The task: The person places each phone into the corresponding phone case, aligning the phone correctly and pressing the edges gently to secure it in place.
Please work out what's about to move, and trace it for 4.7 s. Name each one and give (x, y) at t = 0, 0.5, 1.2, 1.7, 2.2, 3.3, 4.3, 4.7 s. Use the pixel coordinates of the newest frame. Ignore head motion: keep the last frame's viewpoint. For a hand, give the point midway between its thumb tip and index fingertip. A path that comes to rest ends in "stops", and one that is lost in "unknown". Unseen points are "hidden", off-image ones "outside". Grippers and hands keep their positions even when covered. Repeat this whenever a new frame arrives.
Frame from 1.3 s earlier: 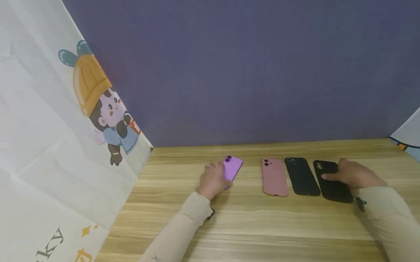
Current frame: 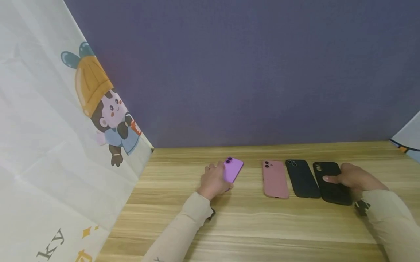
purple smartphone: (230, 172) (229, 174) (228, 174) (228, 171) (228, 165) (229, 164) (232, 162) (234, 163)
black phone case: (332, 183) (332, 182) (330, 177) (323, 164) (318, 162) (315, 162) (311, 162) (309, 162)
left hand: (230, 179) (228, 178) (225, 177) (226, 171) (225, 166) (226, 164) (230, 164) (231, 164)
right hand: (337, 176) (338, 178) (338, 171) (334, 159) (328, 157) (323, 157) (318, 155) (315, 156)

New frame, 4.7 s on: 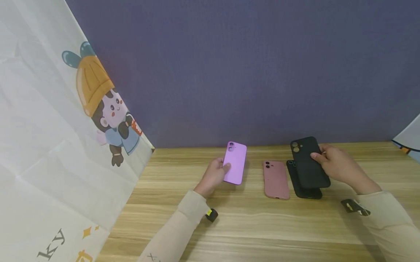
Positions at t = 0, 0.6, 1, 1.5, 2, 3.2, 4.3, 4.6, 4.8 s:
purple smartphone: (234, 163) (236, 163) (237, 163) (238, 164) (240, 165) (242, 165) stops
black phone case: (310, 162) (307, 163) (307, 163) (304, 162) (301, 163) (296, 164) (292, 166) stops
left hand: (232, 164) (233, 164) (234, 165) (235, 165) (238, 166) (240, 166) stops
right hand: (317, 156) (313, 156) (314, 155) (311, 155) (309, 154) (303, 155) (299, 158) stops

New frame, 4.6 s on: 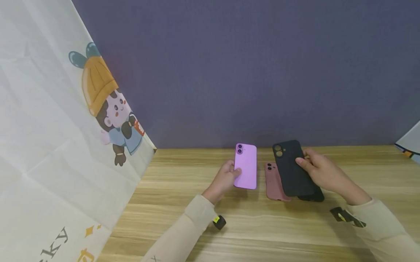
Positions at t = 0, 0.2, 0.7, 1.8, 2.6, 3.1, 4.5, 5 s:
purple smartphone: (245, 166) (246, 166) (247, 167) (248, 168) (250, 168) (253, 170) (257, 171) (258, 173)
black phone case: (293, 168) (293, 168) (291, 169) (287, 172) (285, 173) (283, 173) (280, 174) (278, 176)
left hand: (243, 170) (243, 170) (245, 170) (245, 171) (248, 172) (250, 174) (254, 176) (256, 177)
right hand: (301, 160) (301, 161) (300, 162) (297, 166) (294, 166) (292, 166) (290, 169) (288, 171)

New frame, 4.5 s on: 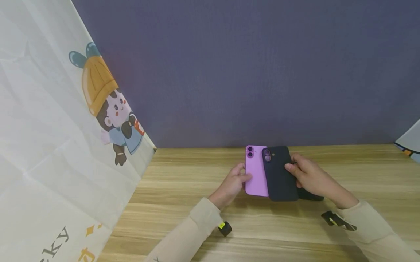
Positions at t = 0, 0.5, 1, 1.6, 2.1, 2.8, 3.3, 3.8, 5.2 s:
black phone case: (280, 173) (277, 175) (277, 174) (275, 174) (274, 174) (274, 174) (273, 175) (272, 176) (270, 177)
left hand: (254, 175) (256, 176) (256, 176) (258, 176) (260, 176) stops
right hand: (290, 167) (288, 170) (288, 171) (287, 171) (286, 170) (286, 171) (286, 172) (284, 172) (281, 172)

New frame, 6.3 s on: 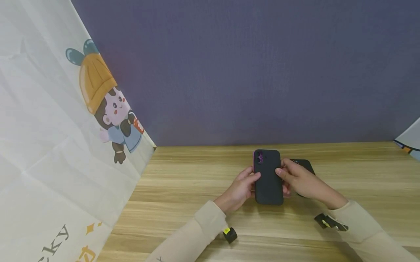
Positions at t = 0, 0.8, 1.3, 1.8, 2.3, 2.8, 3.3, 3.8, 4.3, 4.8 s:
black phone case: (268, 177) (267, 178) (269, 180) (271, 184) (271, 184) (271, 185) (265, 175) (258, 169) (255, 166) (255, 166)
left hand: (266, 174) (267, 172) (268, 174) (271, 178) (271, 178) (272, 178) (264, 170) (256, 163) stops
right hand: (278, 172) (277, 173) (279, 169) (283, 164) (283, 164) (284, 164) (279, 169) (276, 179) (274, 187) (274, 187)

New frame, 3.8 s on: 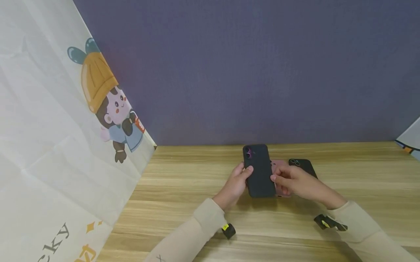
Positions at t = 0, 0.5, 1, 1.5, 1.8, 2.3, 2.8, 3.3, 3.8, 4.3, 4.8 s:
black phone case: (259, 171) (256, 169) (257, 169) (262, 174) (265, 175) (267, 170) (272, 160) (273, 159) (272, 162) stops
left hand: (258, 166) (255, 163) (255, 164) (262, 168) (264, 169) (266, 170) (268, 174) (266, 179) (264, 182) (263, 185) (264, 186)
right hand: (277, 183) (275, 190) (275, 191) (274, 180) (275, 179) (276, 171) (281, 159) (282, 159) (281, 161) (279, 165) (280, 166)

